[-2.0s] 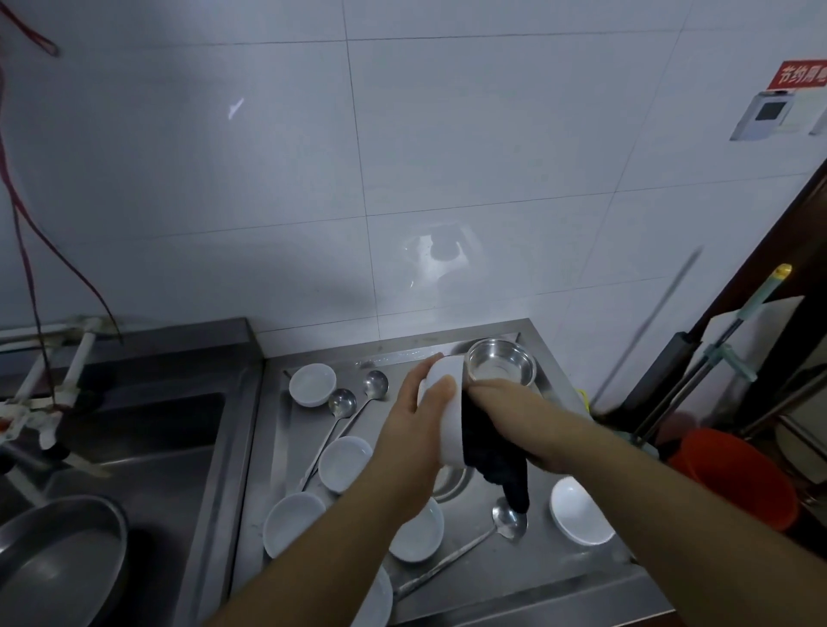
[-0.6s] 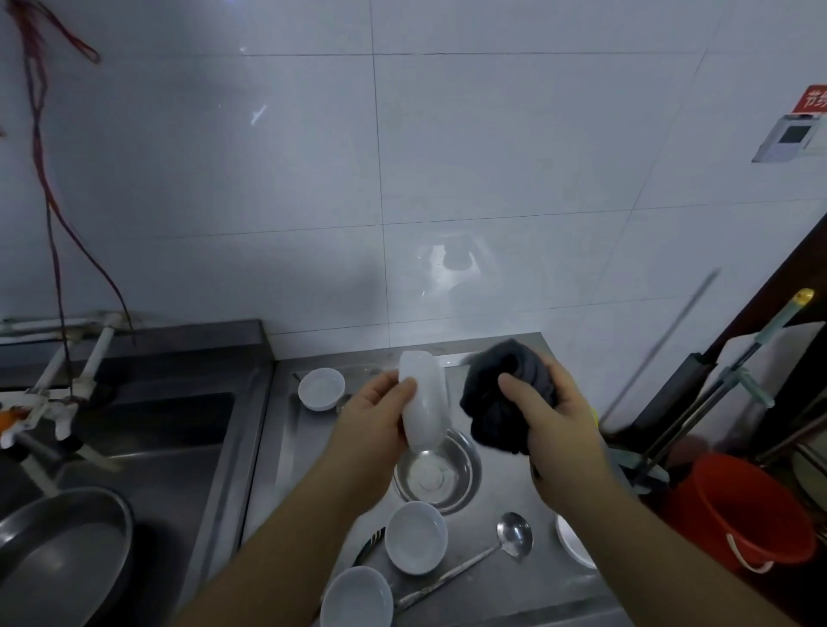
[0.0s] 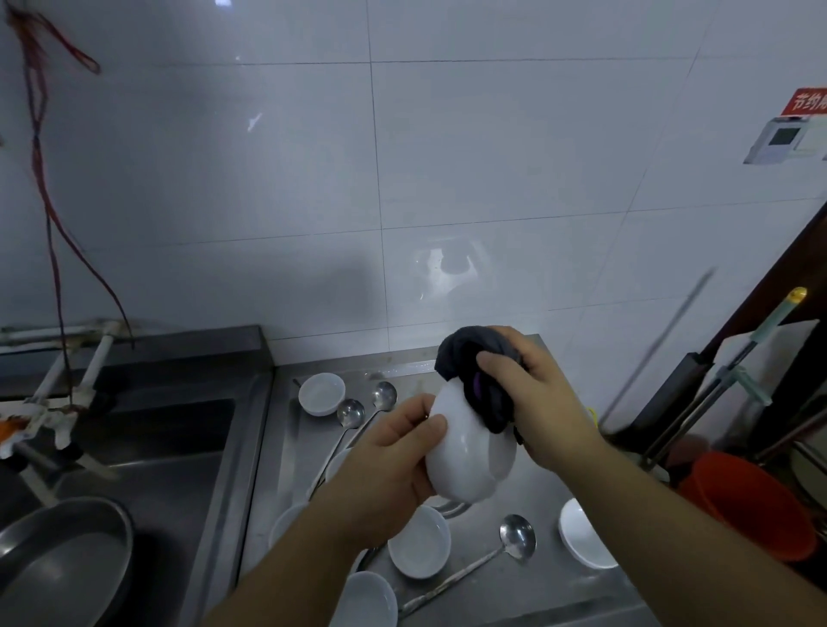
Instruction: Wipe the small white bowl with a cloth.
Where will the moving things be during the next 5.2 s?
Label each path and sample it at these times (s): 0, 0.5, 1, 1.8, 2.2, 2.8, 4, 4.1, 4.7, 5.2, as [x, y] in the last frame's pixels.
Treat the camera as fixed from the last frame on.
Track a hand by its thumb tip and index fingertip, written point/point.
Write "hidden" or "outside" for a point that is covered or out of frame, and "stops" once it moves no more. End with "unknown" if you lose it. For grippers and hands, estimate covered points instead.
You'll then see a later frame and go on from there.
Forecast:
dark cloth with purple patch: [479, 371] [510, 418] [530, 414] [512, 417] [513, 403] [531, 452] [630, 443] [630, 443] [581, 431] [571, 433]
small white bowl: [468, 442] [473, 407] [500, 391] [484, 386] [477, 409] [487, 419] [589, 420] [587, 425] [550, 434] [540, 439]
left hand: [446, 415]/[464, 405] [457, 405]/[469, 374] [494, 418]/[504, 385] [491, 412]/[500, 399] [499, 451]/[486, 459] [474, 471]/[489, 463] [556, 429]/[561, 427] [554, 435]/[561, 432] [525, 444]/[521, 444] [515, 454]/[513, 449]
right hand: [481, 357]/[465, 340] [505, 361]/[476, 367] [523, 356]/[497, 371] [517, 367]/[496, 374] [512, 371]/[500, 365] [516, 401]/[523, 401] [614, 409]/[607, 413] [612, 416]/[605, 417] [571, 427]/[580, 434] [567, 439]/[576, 435]

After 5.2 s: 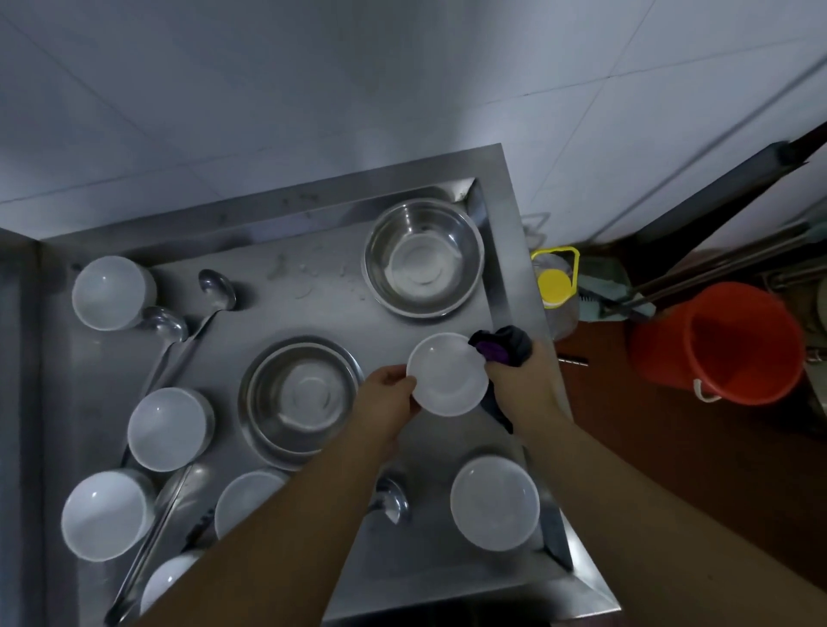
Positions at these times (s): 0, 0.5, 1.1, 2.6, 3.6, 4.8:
dark cloth with purple patch: [500, 359] [536, 410] [587, 500] hidden outside outside
small white bowl: [495, 502] [495, 502] [482, 489] outside outside outside
left hand: [413, 382]/[413, 372] [455, 459]/[450, 444] [458, 511]/[455, 509] unknown
right hand: [492, 369]/[508, 364] [520, 423]/[538, 406] [568, 481]/[601, 465] unknown

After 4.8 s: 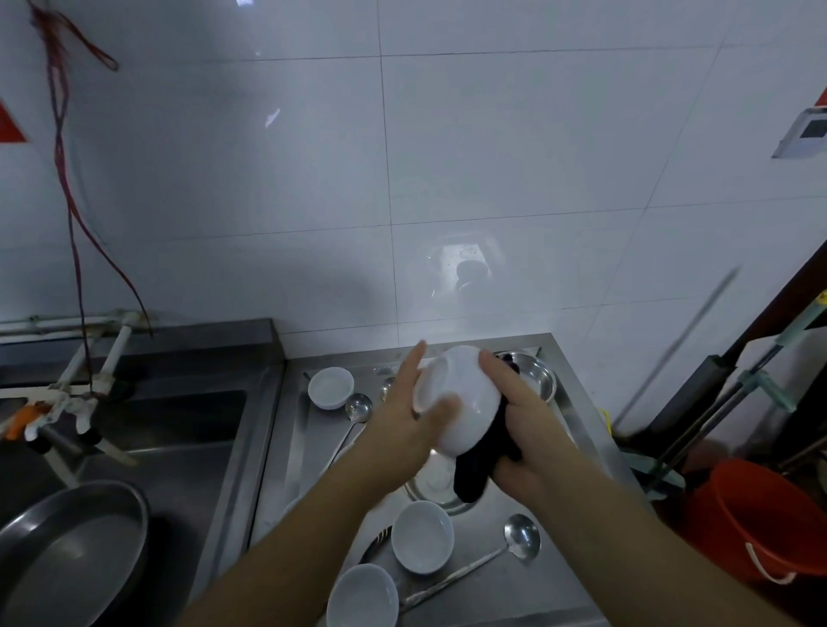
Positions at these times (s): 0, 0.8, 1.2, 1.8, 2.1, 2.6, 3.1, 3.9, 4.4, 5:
dark cloth with purple patch: [486, 446] [478, 452] [498, 359] [502, 387] [508, 398] [510, 398] [504, 402] [512, 423] [541, 459] [624, 450]
small white bowl: [456, 398] [448, 372] [443, 396] [458, 384] [468, 386] [479, 377] [480, 367] [468, 383] [510, 399] [570, 432]
left hand: [463, 390]/[438, 343] [402, 371]/[427, 367] [437, 403]/[445, 384] [449, 391]/[462, 361] [443, 378]/[464, 351] [468, 404]/[481, 364] [474, 416]/[483, 380] [481, 428]/[472, 423] [468, 387]/[471, 367] [535, 426]/[541, 419]
right hand: [476, 351]/[452, 361] [499, 359]/[460, 386] [487, 358]/[485, 316] [495, 331]/[465, 339] [496, 335]/[486, 346] [497, 327]/[497, 338] [489, 333]/[481, 345] [505, 359]/[499, 363] [547, 386]/[533, 387] [596, 431]/[614, 425]

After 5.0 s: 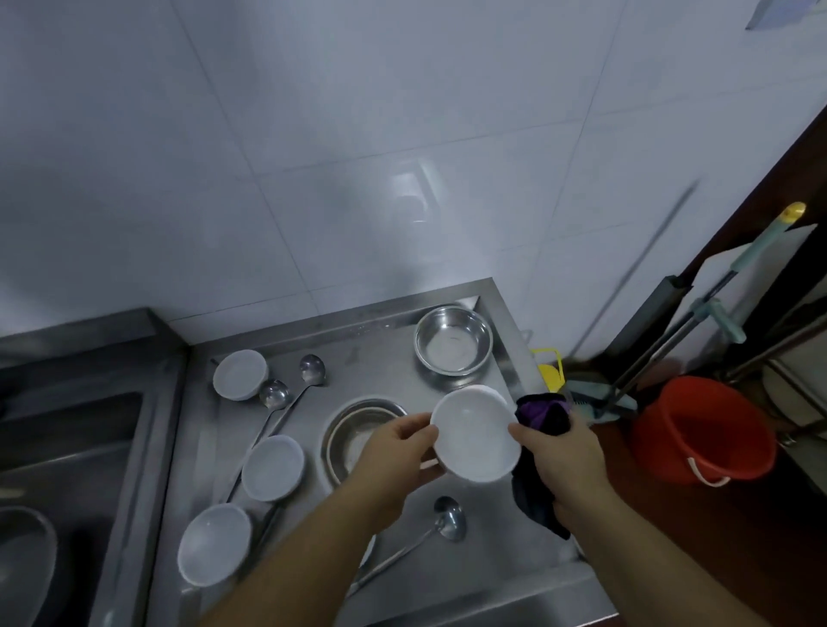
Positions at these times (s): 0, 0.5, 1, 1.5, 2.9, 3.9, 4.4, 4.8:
dark cloth with purple patch: [538, 446] [545, 417] [522, 394] [532, 385] [387, 515] [346, 427] [312, 444] [253, 426]
small white bowl: [476, 433] [494, 417] [480, 411] [481, 418] stops
small white bowl: [367, 549] [367, 549] [367, 549] [367, 549] [357, 536] [336, 448] [298, 441] [247, 472]
left hand: [436, 430]/[444, 418] [468, 415]/[467, 414] [451, 411]/[453, 407] [444, 412]/[438, 405] [310, 538]/[314, 531] [337, 453]/[362, 436] [256, 425]/[324, 416] [167, 444]/[284, 431]
right hand: [508, 425]/[529, 416] [524, 405]/[537, 395] [510, 400]/[521, 392] [520, 395]/[531, 385] [364, 522]/[387, 510] [334, 454]/[329, 397] [298, 466]/[276, 407] [278, 469]/[216, 445]

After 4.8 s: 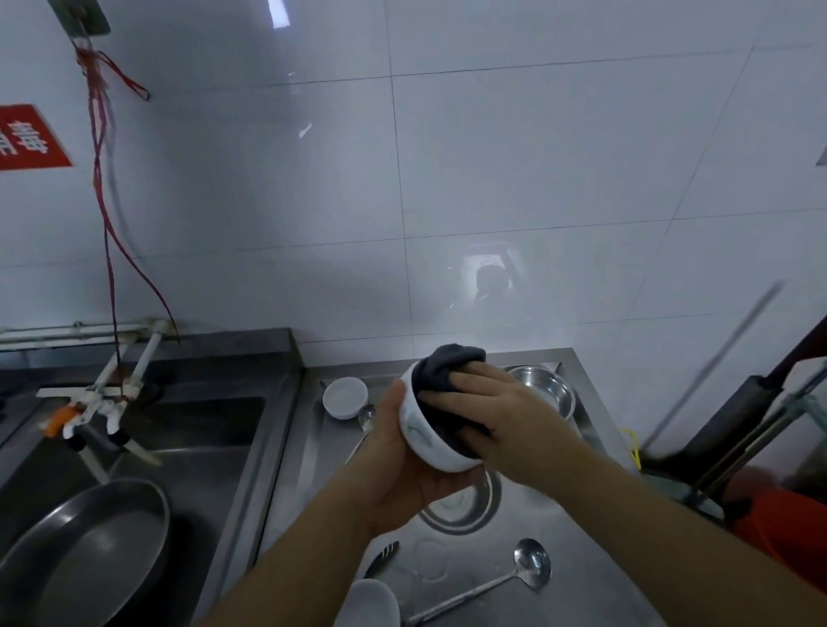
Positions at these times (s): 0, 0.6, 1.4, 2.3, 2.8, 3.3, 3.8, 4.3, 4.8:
dark cloth with purple patch: [447, 385] [523, 470] [535, 468] [542, 439] [536, 438] [532, 405] [468, 350] [513, 385] [506, 395]
small white bowl: [433, 421] [456, 423] [466, 400] [478, 404] [498, 378] [452, 370] [461, 417] [479, 344] [486, 345]
left hand: [407, 379]/[459, 398] [465, 401]/[468, 388] [479, 373]/[471, 359] [499, 409]/[480, 345] [452, 362]/[475, 383] [422, 353]/[443, 348] [458, 397]/[471, 370] [469, 357]/[483, 323] [472, 366]/[488, 347]
right hand: [458, 422]/[424, 393] [467, 418]/[466, 440] [463, 385]/[450, 397] [509, 370]/[500, 390] [537, 333]/[506, 345] [540, 340]/[525, 347] [458, 369]/[453, 340] [525, 310]/[480, 321] [517, 318]/[483, 330]

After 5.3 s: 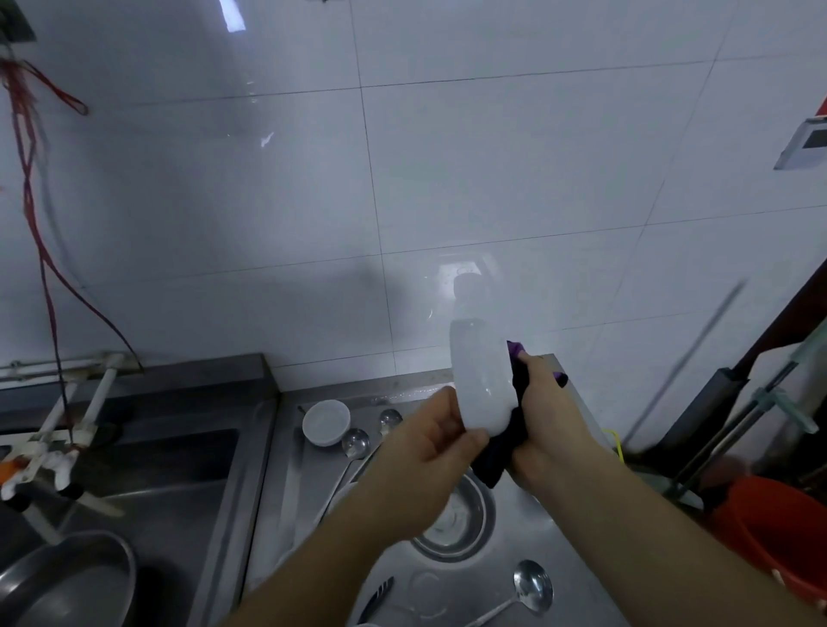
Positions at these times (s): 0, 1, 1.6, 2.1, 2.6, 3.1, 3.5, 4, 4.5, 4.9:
dark cloth with purple patch: [508, 420] [510, 459] [537, 530] [608, 533] [627, 475] [603, 457] [599, 452] [599, 451] [482, 532] outside
small white bowl: [482, 378] [458, 412] [515, 456] [554, 485] [571, 462] [562, 466] stops
left hand: [483, 429]/[493, 386] [478, 453]/[468, 451] [486, 452]/[489, 428] [518, 481]/[526, 470] [542, 464]/[540, 459] [534, 467]/[540, 456] [537, 460]/[546, 445] [527, 476]/[514, 470] [410, 582]/[406, 571] outside
right hand: [508, 349]/[488, 362] [487, 392]/[488, 401] [540, 451]/[533, 449] [586, 482]/[584, 480] [600, 458]/[615, 448] [592, 465]/[603, 461] [592, 466]/[601, 460] [592, 468]/[605, 459] [490, 551]/[489, 538] outside

